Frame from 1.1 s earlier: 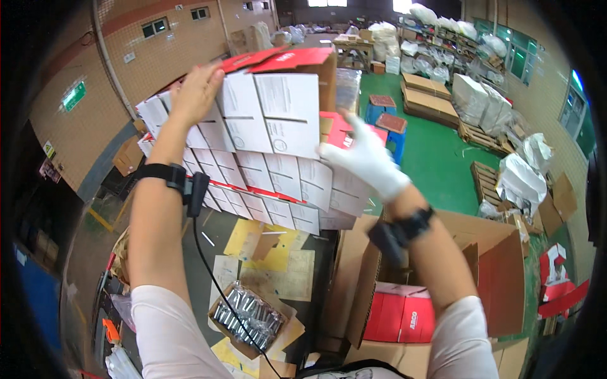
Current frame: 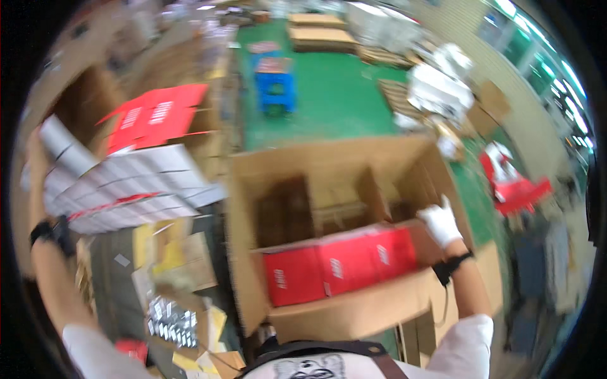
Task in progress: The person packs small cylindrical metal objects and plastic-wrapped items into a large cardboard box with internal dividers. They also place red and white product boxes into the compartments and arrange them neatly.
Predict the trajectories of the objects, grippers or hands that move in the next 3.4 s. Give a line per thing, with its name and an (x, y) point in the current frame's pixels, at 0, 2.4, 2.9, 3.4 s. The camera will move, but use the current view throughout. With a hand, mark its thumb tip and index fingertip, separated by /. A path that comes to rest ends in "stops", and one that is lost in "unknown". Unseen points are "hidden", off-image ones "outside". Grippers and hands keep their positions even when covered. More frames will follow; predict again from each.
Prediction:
red and white product box: hidden (414, 246) (414, 241) (433, 240)
right hand: (430, 219)/(424, 218) (434, 264)/(432, 261) (412, 268)/(425, 256) (413, 227)/(444, 202)

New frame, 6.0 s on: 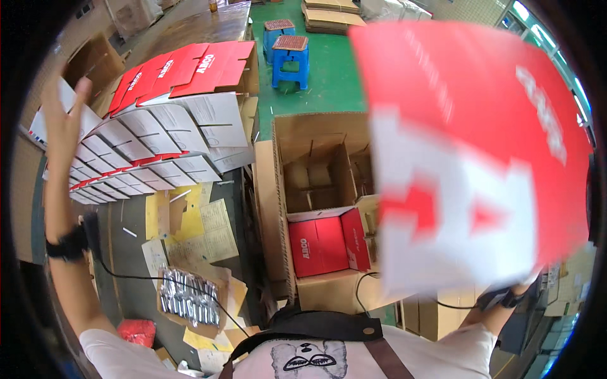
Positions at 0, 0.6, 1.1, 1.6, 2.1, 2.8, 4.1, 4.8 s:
red and white product box: (448, 215) (448, 215) (448, 215) (444, 215) (439, 223) hidden hidden outside
red and white product box: (360, 237) (360, 237) (360, 237) (360, 237) (393, 240) hidden hidden (377, 237)
red and white product box: (469, 156) (349, 231) (327, 225) (340, 236) (322, 251) stops
plastic-wrapped metal parts: hidden hidden hidden hidden hidden hidden outside (346, 332)
left hand: (81, 81)/(64, 60) (337, 293)/(297, 283) (342, 265)/(339, 259) (378, 292)/(380, 272) (395, 270)/(397, 251) outside outside outside
right hand: (523, 209)/(523, 191) (390, 267)/(380, 259) unknown

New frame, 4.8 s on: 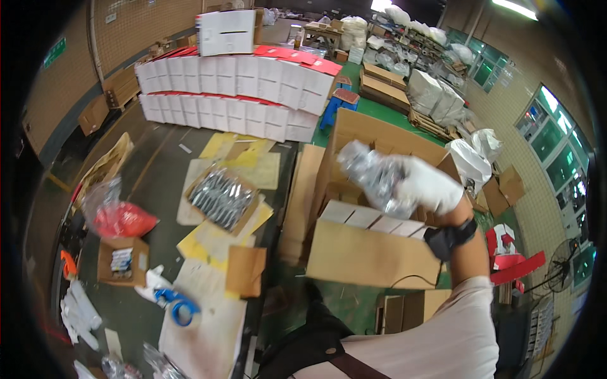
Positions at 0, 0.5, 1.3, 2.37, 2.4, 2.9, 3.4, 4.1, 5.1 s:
plastic-wrapped metal parts: (375, 178) (336, 164) (347, 158) stops
plastic-wrapped metal parts: (163, 365) (290, 227) (358, 176) hidden hidden hidden hidden hidden hidden
plastic-wrapped metal parts: outside outside outside outside outside outside outside (368, 189) (367, 203)
plastic-wrapped metal parts: hidden hidden hidden outside outside outside outside (158, 348) (386, 151)
left hand: outside/(200, 373) (282, 262)/(256, 256) (363, 186)/(352, 185) outside outside outside unknown
right hand: (392, 198)/(372, 182) (339, 169)/(342, 173) (482, 161)/(476, 161) (397, 198)/(389, 189) (389, 203)/(379, 195) outside outside (383, 214)/(374, 201) (404, 146)/(401, 146)

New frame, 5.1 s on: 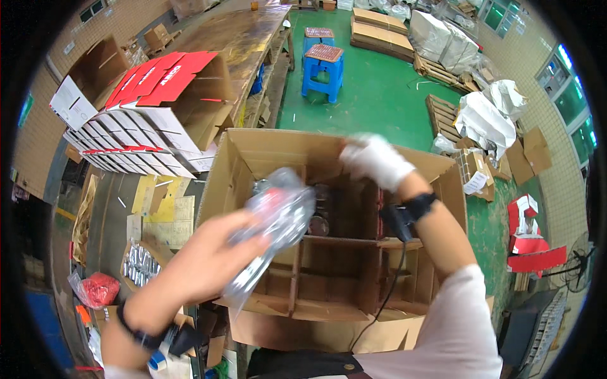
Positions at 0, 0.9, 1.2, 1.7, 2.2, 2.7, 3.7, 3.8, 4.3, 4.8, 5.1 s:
plastic-wrapped metal parts: (320, 210) (320, 210) (320, 210) (336, 209) hidden hidden hidden hidden hidden (345, 208) (345, 208)
plastic-wrapped metal parts: (273, 223) (304, 214) (306, 216) (316, 204) stops
plastic-wrapped metal parts: outside outside outside outside outside outside outside outside outside (421, 246) (378, 206)
left hand: (267, 243)/(264, 237) (299, 203)/(300, 200) (317, 199)/(316, 198) (336, 207)/(336, 199) outside/(143, 378) outside outside outside outside outside (160, 376)/(151, 366)
right hand: (344, 163)/(342, 157) (465, 309)/(457, 305) (464, 309)/(456, 306) (459, 313)/(451, 311) (287, 375)/(280, 360) outside outside outside outside (422, 260)/(420, 238) (376, 223)/(380, 220)

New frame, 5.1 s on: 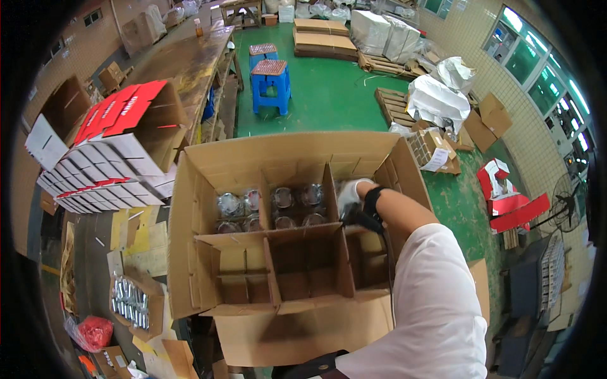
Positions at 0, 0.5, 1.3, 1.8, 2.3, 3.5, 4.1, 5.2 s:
plastic-wrapped metal parts: (343, 194) (334, 196) (334, 196) (334, 196) (332, 208) hidden hidden hidden
plastic-wrapped metal parts: outside (269, 204) (359, 189) (366, 199) stops
left hand: outside (235, 262)/(226, 236) (358, 216)/(351, 195) (353, 225)/(351, 227) (328, 230)/(325, 230) unknown
right hand: (345, 210)/(349, 207) (348, 194)/(348, 182) (458, 270)/(456, 267) (441, 262)/(439, 259) (438, 280)/(437, 275) outside outside outside

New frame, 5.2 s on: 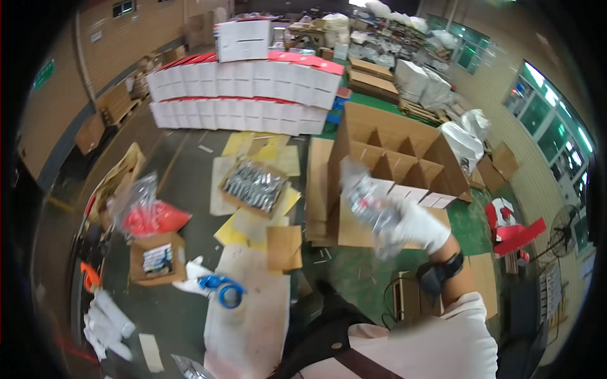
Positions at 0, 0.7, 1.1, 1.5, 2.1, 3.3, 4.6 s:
plastic-wrapped metal parts: (370, 207) (354, 190) (353, 189) (352, 188) (352, 188) hidden hidden
plastic-wrapped metal parts: (190, 368) (295, 302) (377, 173) (368, 201) (391, 189) hidden hidden
left hand: outside (307, 311)/(289, 312) (378, 172)/(374, 175) (374, 206)/(367, 200) (395, 192)/(385, 193) outside outside
right hand: (379, 236)/(372, 211) (355, 202)/(357, 202) (401, 135)/(393, 135) (466, 199)/(463, 199) (392, 174)/(392, 177) (276, 284)/(272, 278) outside/(238, 373)

